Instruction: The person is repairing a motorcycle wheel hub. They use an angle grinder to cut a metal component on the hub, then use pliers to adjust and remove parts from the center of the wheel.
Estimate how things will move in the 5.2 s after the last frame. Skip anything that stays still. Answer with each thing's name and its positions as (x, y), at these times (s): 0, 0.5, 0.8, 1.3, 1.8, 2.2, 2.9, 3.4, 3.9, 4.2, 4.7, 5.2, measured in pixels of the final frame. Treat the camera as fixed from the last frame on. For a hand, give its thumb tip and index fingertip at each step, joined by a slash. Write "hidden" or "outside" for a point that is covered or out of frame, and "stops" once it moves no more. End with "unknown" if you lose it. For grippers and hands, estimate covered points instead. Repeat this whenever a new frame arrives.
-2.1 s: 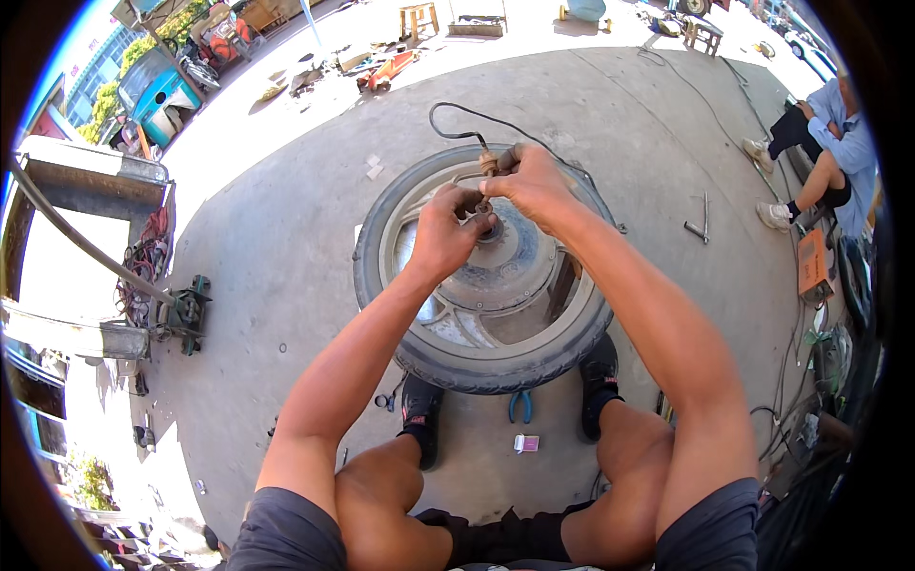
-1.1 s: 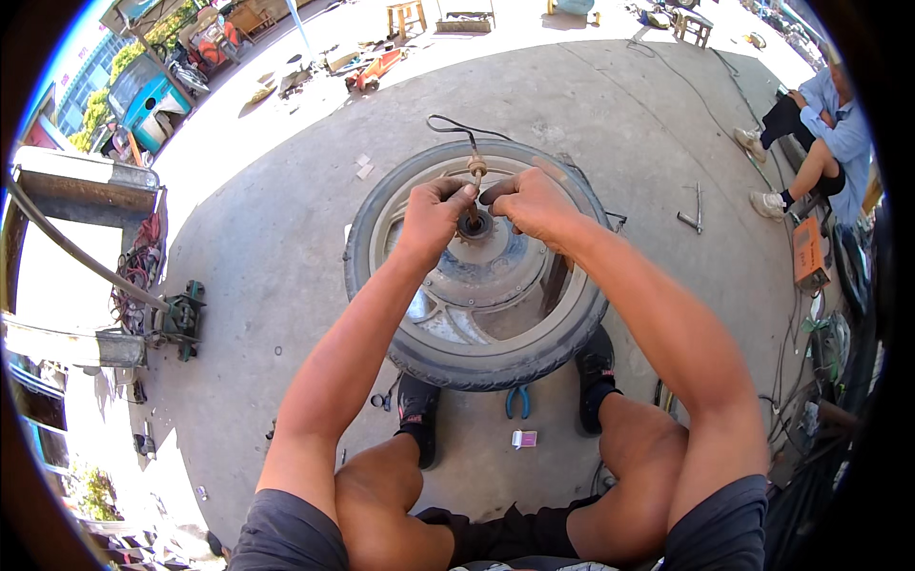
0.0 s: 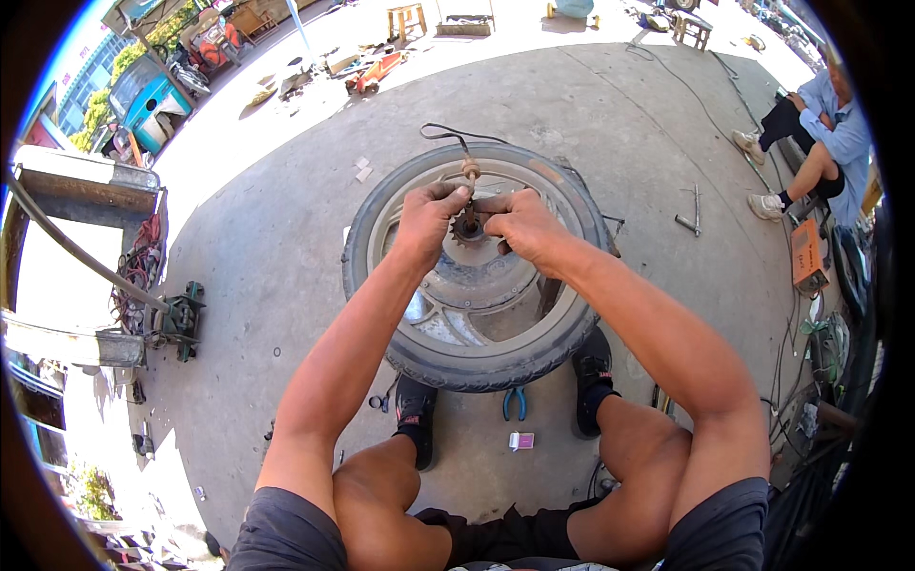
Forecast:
black hub motor cable with rusty nuts threaded on it: (459, 137) (466, 137) (433, 149) (421, 153) (435, 146) (436, 147) (435, 145) (434, 146) (437, 146) (435, 147) (424, 153) (417, 165)
left hand: (464, 186)/(473, 192) (464, 179)/(473, 170) (452, 180)/(458, 163) (454, 184)/(455, 167) (458, 202)/(452, 172) (464, 205)/(454, 172) (462, 191)/(451, 170) (461, 191)/(454, 171) (460, 183)/(460, 172) (461, 180)/(457, 171) (463, 179)/(460, 174) (459, 183)/(460, 185)
right hand: (486, 228)/(467, 225) (488, 226)/(469, 226) (490, 225)/(469, 224) (489, 226)/(469, 220) (487, 220)/(469, 216) (485, 214)/(475, 217) (468, 211)/(487, 211) (468, 212)/(483, 212) (477, 183)/(485, 198) (470, 170)/(479, 183) (487, 191)/(487, 201) (488, 214)/(483, 217)

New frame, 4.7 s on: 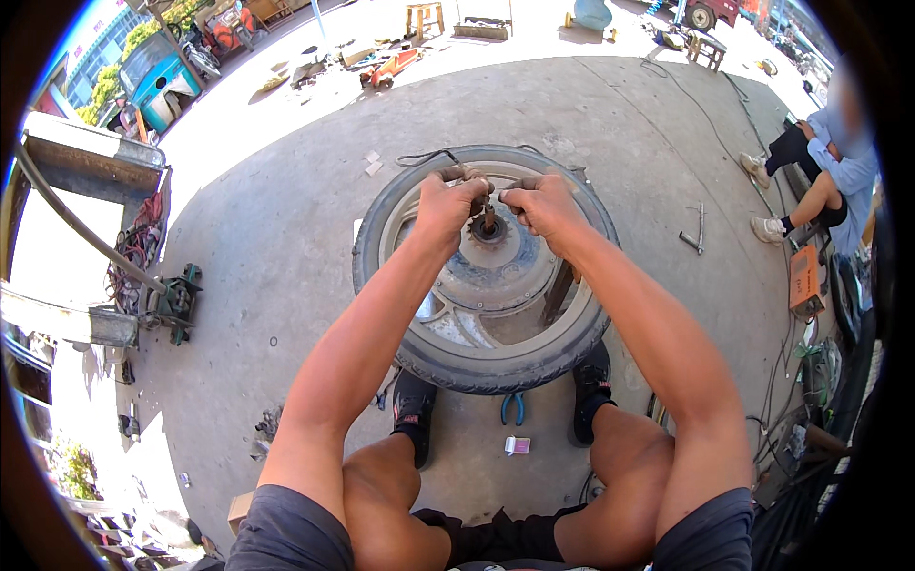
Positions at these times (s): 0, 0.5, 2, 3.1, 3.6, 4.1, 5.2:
black hub motor cable with rusty nuts threaded on it: (446, 151) (438, 163) (442, 163) (434, 164) (431, 166) (432, 162) (446, 162)
left hand: (483, 181)/(480, 176) (479, 185)/(479, 187) (478, 184)/(478, 188) (448, 181)/(453, 185) (444, 180)/(449, 186) (446, 182)/(452, 187) (456, 227)/(448, 225)
right hand: (505, 195)/(504, 204) (507, 218)/(501, 220) (507, 213)/(503, 226) (500, 212)/(492, 216) (482, 221)/(476, 222) (488, 224)/(476, 226) (736, 254)/(720, 241)

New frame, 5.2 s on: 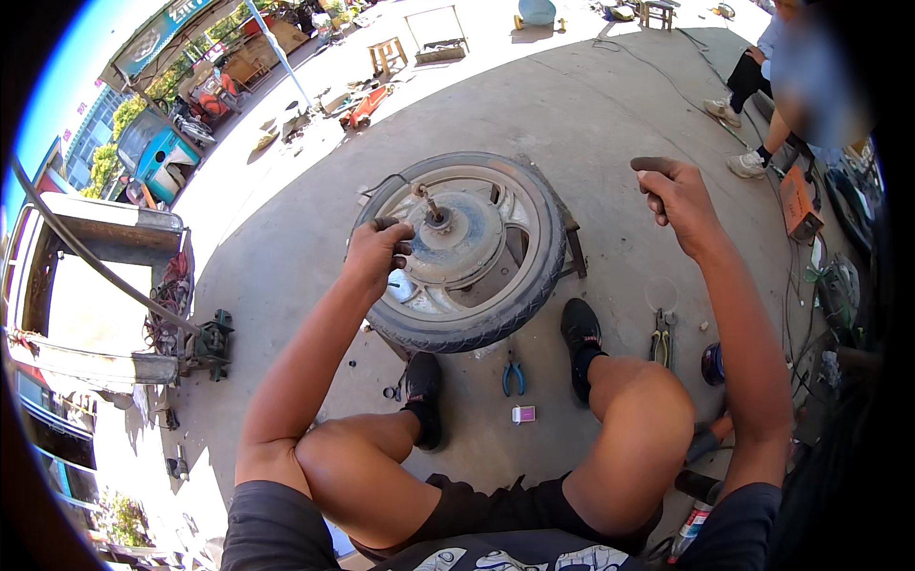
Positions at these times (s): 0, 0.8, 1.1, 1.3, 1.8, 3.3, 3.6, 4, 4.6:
orange and black angle grinder: (713, 434) (713, 434) (709, 423) (716, 423) (741, 418) (518, 226) (509, 227) (508, 227) (505, 239)
left hand: (406, 223)/(404, 225) (541, 300)/(533, 296) (532, 320)/(522, 318) (520, 331)/(514, 330) (529, 346)/(521, 347) (569, 261)/(555, 264) (558, 259)/(536, 262) (562, 258)/(536, 266) (568, 263)/(553, 271)
right hand: (645, 176)/(635, 172) (752, 437)/(750, 444) (706, 414)/(715, 411) (718, 406)/(723, 400) (745, 409)/(752, 395) (515, 184)/(513, 206) (510, 186)/(505, 209) (511, 181)/(508, 210) (487, 231)/(496, 222)

